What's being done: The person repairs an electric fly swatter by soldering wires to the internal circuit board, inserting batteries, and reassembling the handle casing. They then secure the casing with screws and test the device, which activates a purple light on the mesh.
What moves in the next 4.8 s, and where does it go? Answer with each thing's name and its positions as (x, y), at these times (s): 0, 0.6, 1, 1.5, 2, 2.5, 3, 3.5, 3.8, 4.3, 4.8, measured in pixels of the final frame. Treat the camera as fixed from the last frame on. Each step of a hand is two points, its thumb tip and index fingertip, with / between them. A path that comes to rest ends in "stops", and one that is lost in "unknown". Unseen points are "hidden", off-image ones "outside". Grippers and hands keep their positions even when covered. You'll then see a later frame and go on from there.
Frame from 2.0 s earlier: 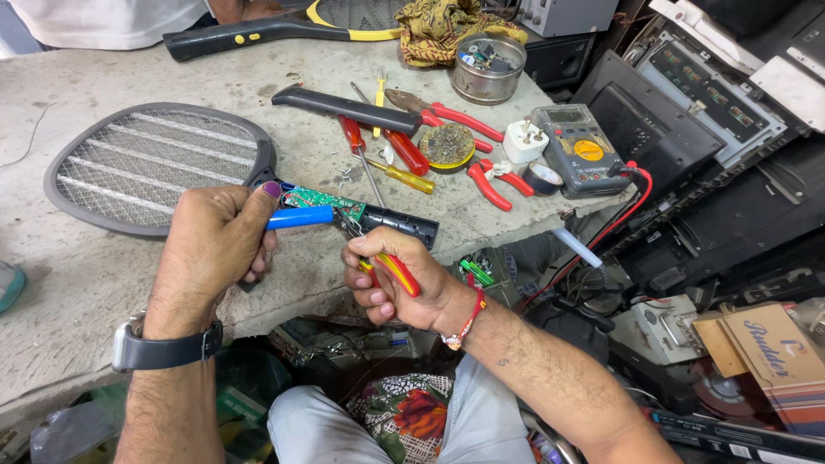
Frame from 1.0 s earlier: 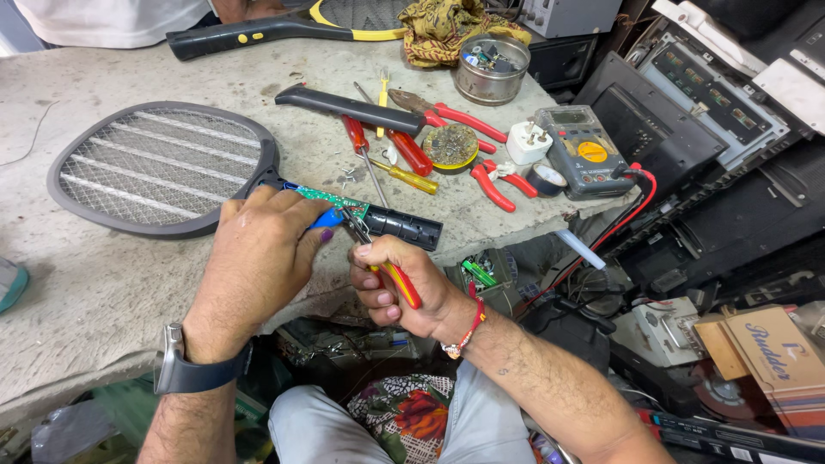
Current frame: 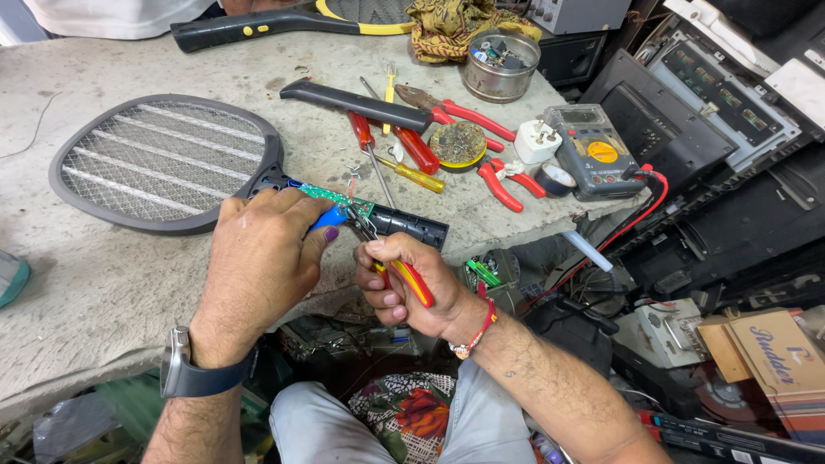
blue cylindrical battery: (329, 218) (331, 221) (375, 180) (450, 186) stops
red and yellow wire cutter: (389, 259) (386, 264) (396, 362) (462, 420) (464, 402) (431, 252) (401, 234) (401, 236) (402, 236) (407, 234) (457, 196)
left hand: (330, 234)/(329, 212) (330, 237)/(332, 216) (367, 194)/(372, 173) (407, 163)/(392, 141) (373, 190)/(375, 179) (374, 202)/(366, 172) (377, 204)/(373, 191) (375, 204)/(374, 194) (375, 205)/(372, 195) (375, 206)/(369, 200) (365, 192)/(356, 173)
right hand: (375, 245)/(376, 268) (373, 249)/(382, 267) (382, 385)/(376, 358) (446, 438)/(426, 395) (469, 442)/(443, 357) (433, 297)/(441, 194) (414, 281)/(424, 218) (418, 274)/(416, 211) (420, 271)/(413, 211) (426, 267)/(415, 218) (459, 238)/(455, 193)

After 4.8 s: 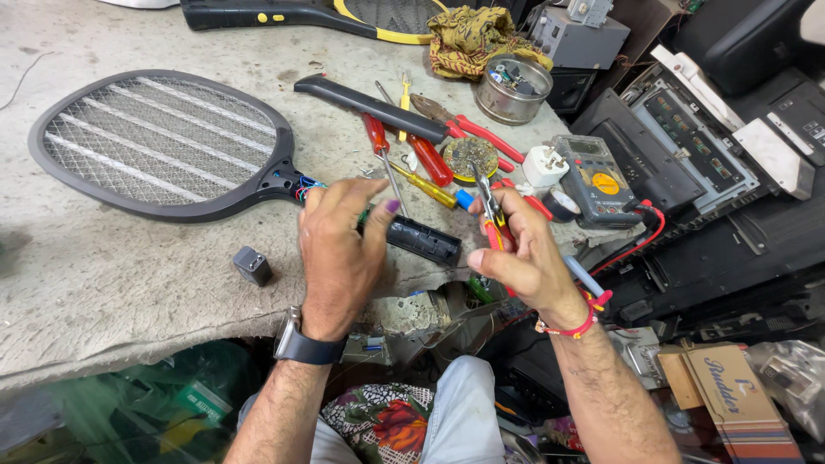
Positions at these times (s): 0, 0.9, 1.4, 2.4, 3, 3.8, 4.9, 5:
red and yellow wire cutter: (494, 222) (421, 242) (421, 242) (519, 169) (527, 151) (542, 138) stops
small dark grey block battery: (251, 266) (251, 266) (251, 266) (251, 266) (251, 266) (244, 269) (283, 256) (330, 253)
grey electric fly swatter with open handle: (195, 155) (195, 155) (195, 155) (195, 155) (195, 155) (161, 153) (145, 146) (145, 146)
round yellow flux tin: (469, 159) (469, 159) (469, 159) (469, 159) (469, 159) (469, 159) (439, 190) (424, 212)
left hand: (386, 204)/(379, 185) (381, 206)/(379, 193) (381, 205)/(379, 197) (377, 203)/(373, 200) (343, 195)/(336, 179) (270, 281)/(222, 250) (299, 277)/(265, 250) (341, 275)/(313, 241)
right hand: (477, 260)/(474, 214) (419, 277)/(428, 221) (420, 275)/(422, 220) (503, 179)/(501, 154) (508, 143)/(529, 124) (351, 285)/(373, 259) (426, 223)/(462, 149) (410, 244)/(439, 167)

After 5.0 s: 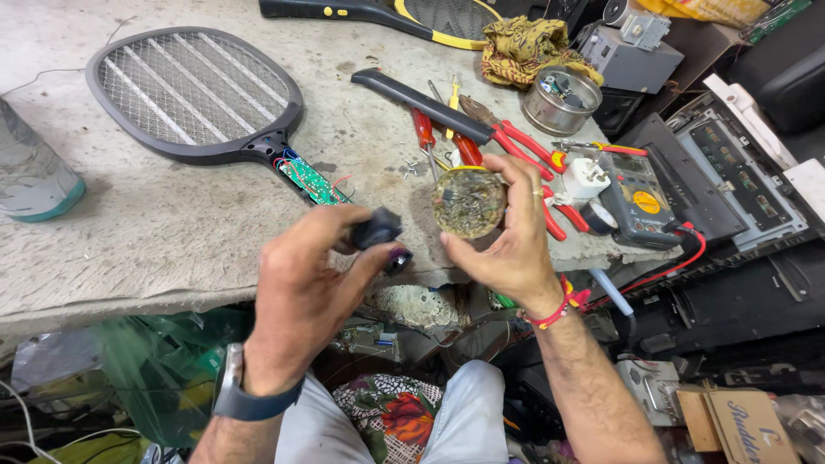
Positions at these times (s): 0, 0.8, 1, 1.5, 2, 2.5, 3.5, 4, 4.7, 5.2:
small dark grey block battery: (375, 229) (462, 227) (476, 234) (422, 220) (370, 198) (419, 217) (394, 173) stops
round yellow flux tin: (469, 202) (448, 217) (448, 220) (454, 191) (407, 185) (374, 150) stops
small green solder wire box: hidden hidden hidden outside outside outside outside (210, 225) (198, 229) (189, 232)
light blue soldering iron: (611, 291) (611, 291) (611, 291) (611, 291) (611, 291) (611, 291) (611, 291) (631, 295) (745, 379) (537, 145)
left hand: (386, 250)/(366, 213) (430, 257)/(463, 217) (433, 266)/(471, 230) (404, 246)/(418, 203) (363, 222)/(358, 187) (366, 237)/(357, 194) outside (214, 224)/(200, 197) (197, 226)/(197, 223) (209, 222)/(197, 211)
right hand: (449, 233)/(489, 160) (435, 256)/(473, 182) (430, 256)/(475, 182) (438, 223)/(483, 152) (391, 218)/(420, 146) (419, 233)/(439, 184) (560, 311)/(555, 302) (667, 317)/(627, 293) (806, 420)/(761, 418) (566, 141)/(556, 147)

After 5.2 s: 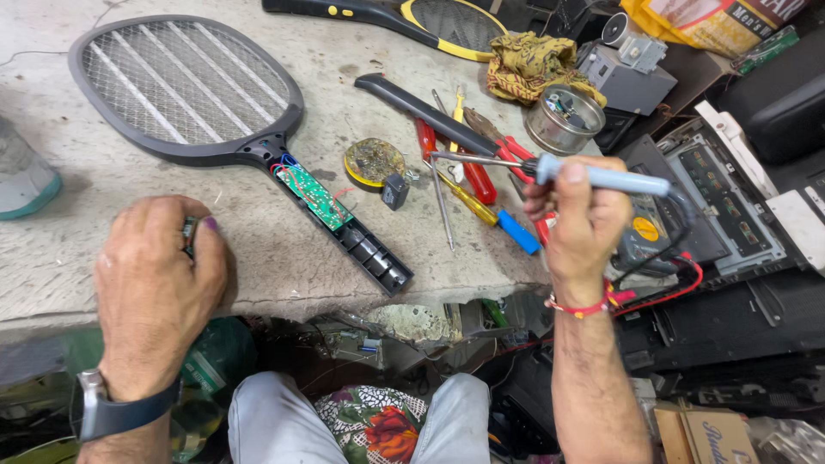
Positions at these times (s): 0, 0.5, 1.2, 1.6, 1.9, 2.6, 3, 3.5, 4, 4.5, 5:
small dark grey block battery: (394, 192) (394, 192) (394, 192) (394, 192) (394, 192) (394, 192) (394, 192) (394, 192) (398, 183) (365, 195) (363, 196)
small green solder wire box: (190, 233) hidden hidden hidden hidden hidden hidden (119, 226) stops
light blue soldering iron: (547, 169) (496, 142) (375, 199) (373, 202) (371, 202) (367, 204) (480, 196) (489, 190) (430, 131) (396, 123) (392, 126)
left hand: (209, 223)/(198, 211) (215, 222)/(212, 221) (236, 234)/(232, 225) (236, 236)/(234, 225) (237, 235)/(235, 226) (239, 235)/(238, 227) (179, 198)/(124, 147) (337, 182)/(333, 172) (332, 197)/(333, 178) (351, 200)/(344, 191) (351, 198)/(357, 181)
right hand: (575, 167)/(563, 171) (533, 129)/(524, 139) (415, 197)/(413, 196) (413, 198)/(411, 196) (409, 198)/(409, 196) (405, 201)/(404, 198) (515, 200)/(507, 193) (493, 229)/(511, 180) (401, 198)/(427, 129) (372, 208)/(396, 130) (369, 214)/(386, 137)

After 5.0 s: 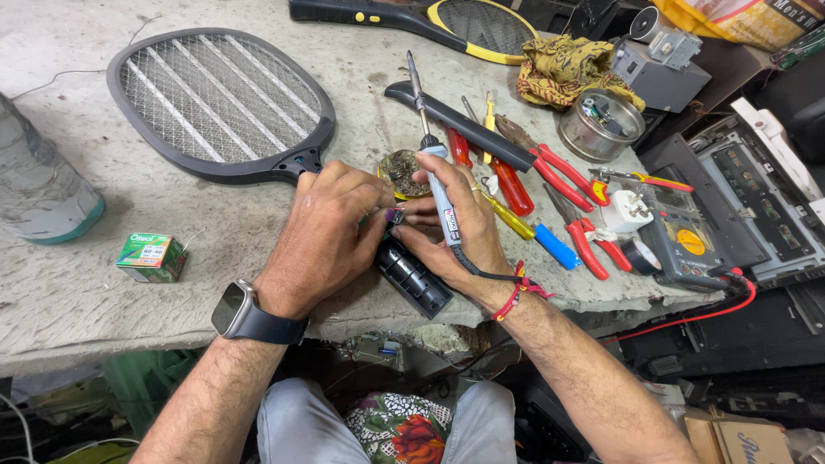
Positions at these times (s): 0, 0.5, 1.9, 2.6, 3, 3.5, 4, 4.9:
light blue soldering iron: (433, 153) (463, 160) (498, 287) (495, 288) (496, 288) (507, 282) (493, 291) (502, 291)
right hand: (400, 234)/(419, 157) (421, 236)/(454, 167) (505, 305)/(513, 283) (504, 307)/(512, 285) (505, 306)/(514, 282) (517, 304)/(525, 275) (502, 311)/(509, 286) (511, 312)/(518, 288)

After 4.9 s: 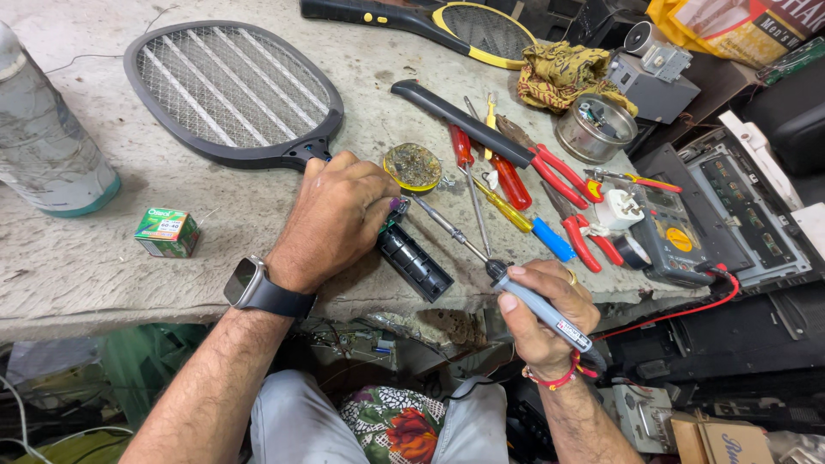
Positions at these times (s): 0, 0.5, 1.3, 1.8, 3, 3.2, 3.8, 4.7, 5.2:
light blue soldering iron: (500, 275) (493, 274) (492, 275) (526, 261) (529, 254) (528, 255) (519, 262) (511, 257) (512, 258)
left hand: (389, 209)/(395, 201) (389, 210)/(397, 201) (389, 210)/(397, 199) (389, 211)/(397, 200) (389, 195)/(390, 183) (393, 226)/(390, 209) stops
right hand: (508, 294)/(516, 271) (500, 292)/(509, 267) (501, 295)/(509, 269) (540, 285)/(547, 253) (545, 277)/(546, 245) (542, 278)/(545, 247) (536, 282)/(535, 252) (536, 265)/(525, 244) (539, 268)/(526, 247)

